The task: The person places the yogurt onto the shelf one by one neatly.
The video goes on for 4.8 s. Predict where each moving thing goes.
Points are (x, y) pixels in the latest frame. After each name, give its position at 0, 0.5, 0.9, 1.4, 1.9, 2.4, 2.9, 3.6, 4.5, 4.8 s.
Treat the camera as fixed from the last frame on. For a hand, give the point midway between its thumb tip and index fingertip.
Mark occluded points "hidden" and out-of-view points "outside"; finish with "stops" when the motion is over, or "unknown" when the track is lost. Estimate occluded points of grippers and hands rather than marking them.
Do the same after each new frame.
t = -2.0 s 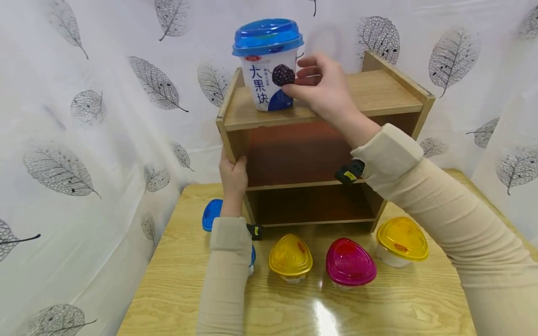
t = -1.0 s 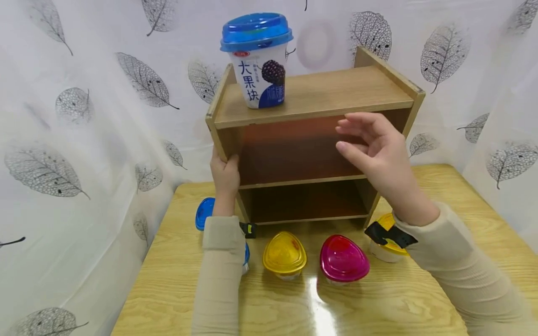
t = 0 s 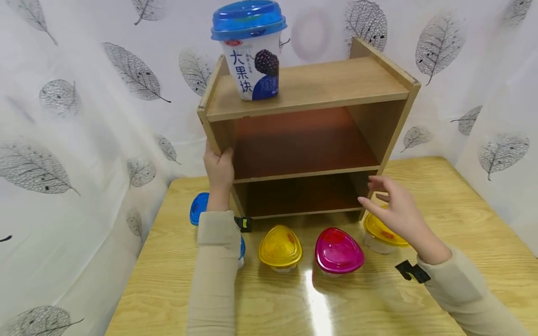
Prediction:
right hand: (364, 190) (385, 216) (387, 220) (386, 221) (387, 218) (384, 222) (384, 219) stops

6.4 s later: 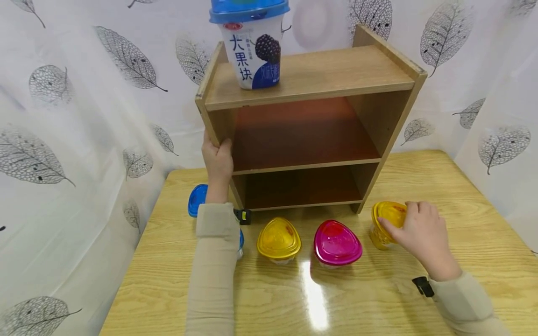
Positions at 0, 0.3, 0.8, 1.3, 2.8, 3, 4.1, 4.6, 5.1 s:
right hand: (395, 216) (394, 217) (393, 215) (395, 217) (392, 215) (393, 214) (390, 230) (388, 231) (393, 226)

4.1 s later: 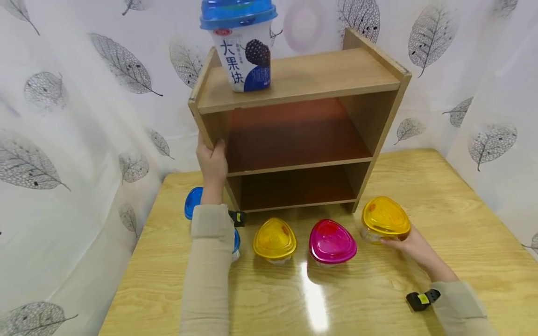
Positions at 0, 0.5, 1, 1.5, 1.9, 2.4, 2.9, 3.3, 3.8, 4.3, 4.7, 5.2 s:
yellow-lidded mango yogurt cup: (384, 220) (383, 220) (390, 215) (411, 188) (427, 161) (467, 101) (439, 54) (415, 13) (365, 21) (355, 29) stops
right hand: (384, 228) (381, 229) (386, 224) (404, 196) (418, 166) (460, 99) unknown

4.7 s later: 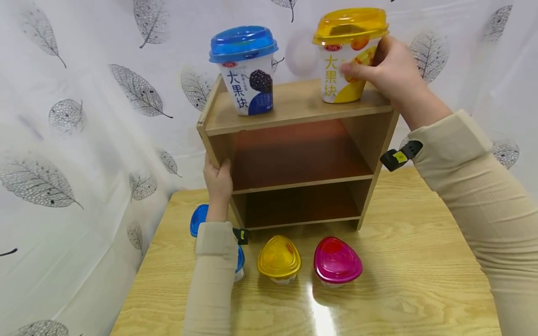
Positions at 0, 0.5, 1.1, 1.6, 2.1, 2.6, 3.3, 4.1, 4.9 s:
left hand: (222, 151) (222, 152) (222, 152) (222, 151) (222, 151) (222, 151) (223, 151) (217, 149) (327, 228)
right hand: (347, 56) (348, 56) (348, 56) (352, 53) (402, 78) (380, 125) (376, 133) (377, 135) (380, 135)

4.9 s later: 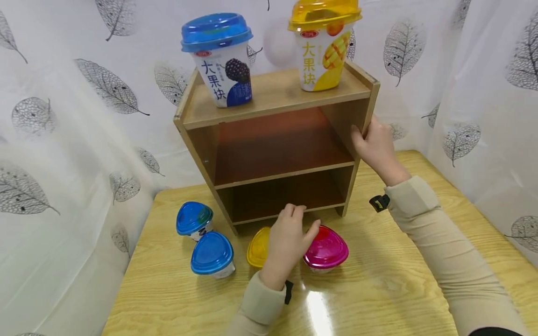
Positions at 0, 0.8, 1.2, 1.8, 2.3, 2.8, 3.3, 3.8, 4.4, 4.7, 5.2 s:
pink-lidded yogurt cup: (324, 249) (327, 248) (322, 247) (318, 245) (318, 243) (316, 241) (314, 240) (315, 240) (324, 241) stops
left hand: (312, 216) (333, 238) (331, 243) (321, 231) (322, 235) (321, 232) (314, 226) (316, 236) (327, 238) (326, 235) (315, 245)

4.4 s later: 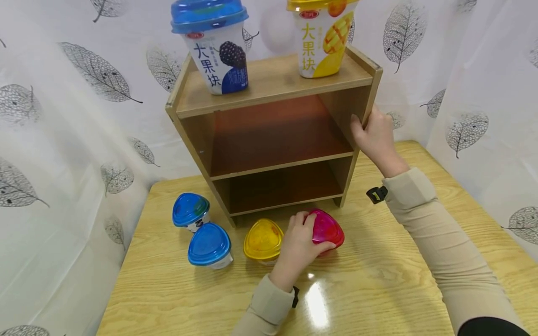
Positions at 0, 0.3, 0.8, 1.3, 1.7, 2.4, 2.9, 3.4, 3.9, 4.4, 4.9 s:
pink-lidded yogurt cup: (322, 234) (323, 234) (321, 235) (321, 235) (322, 234) (324, 234) (325, 233) (326, 232) (327, 230) (327, 226) (327, 223)
left hand: (326, 231) (324, 228) (313, 237) (318, 239) (319, 238) (322, 238) (323, 237) (325, 235) (326, 233) (326, 230) (325, 226)

